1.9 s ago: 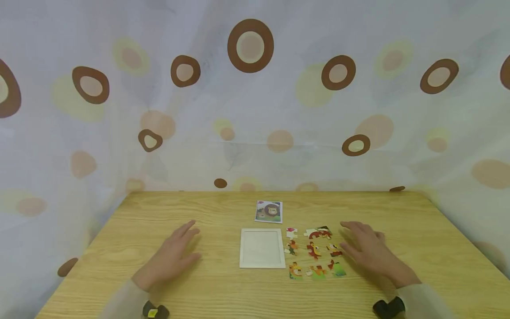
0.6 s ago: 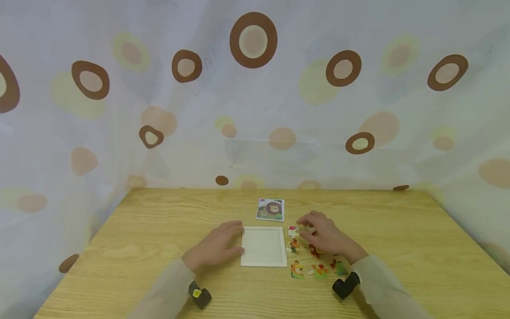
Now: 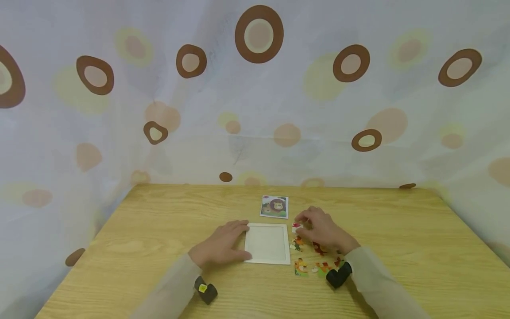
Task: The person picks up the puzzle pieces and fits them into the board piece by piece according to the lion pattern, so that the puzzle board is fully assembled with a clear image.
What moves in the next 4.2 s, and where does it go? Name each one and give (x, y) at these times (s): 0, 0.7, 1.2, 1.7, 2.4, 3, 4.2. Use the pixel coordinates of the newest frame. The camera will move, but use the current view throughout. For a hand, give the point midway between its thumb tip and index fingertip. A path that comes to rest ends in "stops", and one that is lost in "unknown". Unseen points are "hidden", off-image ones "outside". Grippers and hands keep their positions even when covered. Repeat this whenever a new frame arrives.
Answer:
white puzzle piece with pink mark: (297, 228) (299, 225) (292, 221) (282, 224) (263, 229) (255, 230) (254, 229)
right hand: (300, 224) (302, 224) (295, 216) (285, 218) (267, 224) (261, 223) (263, 228)

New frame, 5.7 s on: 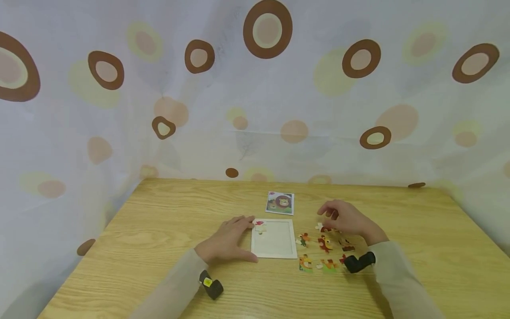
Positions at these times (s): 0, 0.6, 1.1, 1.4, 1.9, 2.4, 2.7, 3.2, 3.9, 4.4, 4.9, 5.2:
white puzzle piece with brown mane arc: (324, 228) (325, 226) (325, 225) (321, 224) (312, 222) (297, 224) (288, 224) (274, 227) stops
right hand: (323, 217) (325, 224) (326, 224) (321, 221) (316, 217) (301, 219) (292, 218) (281, 220) stops

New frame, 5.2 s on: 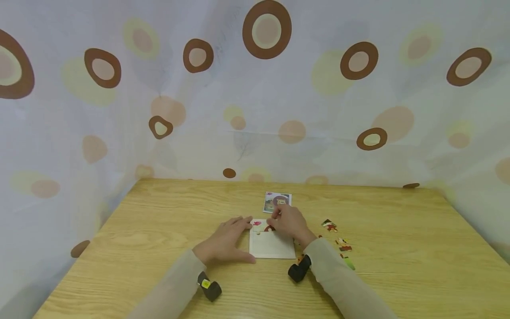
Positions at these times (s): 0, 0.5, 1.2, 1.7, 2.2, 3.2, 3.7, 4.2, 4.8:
puzzle piece with dark green corner: (329, 225) (329, 225) (329, 225) (329, 225) (330, 224) (330, 220) (312, 219) (297, 222) (283, 226)
right hand: (276, 218) (280, 217) (302, 212) (317, 212) (328, 220) (327, 220) (313, 214) (299, 218) (287, 221)

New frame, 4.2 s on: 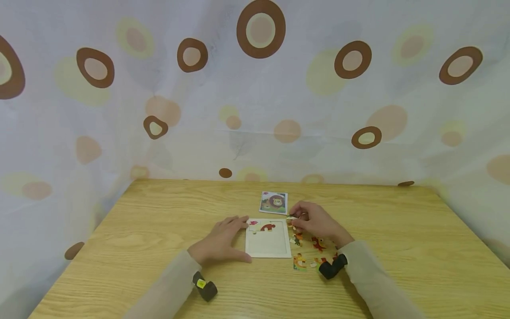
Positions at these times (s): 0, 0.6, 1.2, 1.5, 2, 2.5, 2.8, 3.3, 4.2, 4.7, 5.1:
puzzle piece with dark green corner: (293, 221) (279, 225) stops
green and orange puzzle piece: (296, 238) (296, 238) (296, 238) (296, 238) (296, 238) (296, 238) (296, 238) (298, 238) (297, 238) (290, 233) (279, 232)
right hand: (295, 217) (283, 220) (281, 222) (280, 223) (283, 221) (296, 226) (299, 231) (302, 236) (301, 236) (292, 225) (281, 225)

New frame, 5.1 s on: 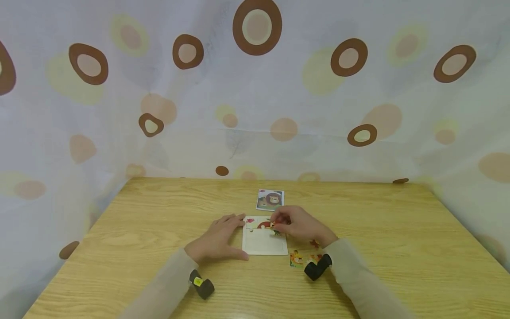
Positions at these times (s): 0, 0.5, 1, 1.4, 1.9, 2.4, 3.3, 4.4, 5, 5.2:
green and orange puzzle piece: (276, 229) (261, 228) (254, 231) stops
right hand: (278, 223) (267, 224) (262, 226) (258, 227) (257, 226) (261, 222) (287, 219) (315, 238) (314, 235) (309, 232)

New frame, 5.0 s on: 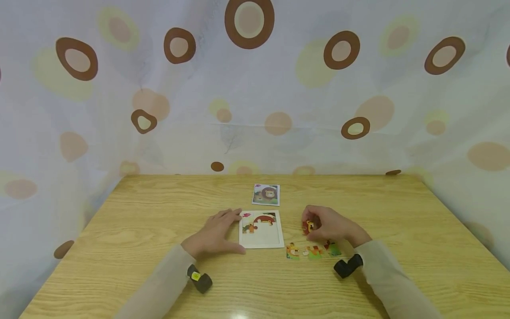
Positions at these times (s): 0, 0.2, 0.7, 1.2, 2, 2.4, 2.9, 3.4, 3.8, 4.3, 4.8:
puzzle piece with lion face: (309, 227) (305, 224) (288, 221) (278, 221) (261, 224) stops
right hand: (309, 228) (305, 225) (290, 218) (278, 217) (263, 220) (261, 221) (261, 223) (265, 216) (280, 210) (308, 199) (326, 222)

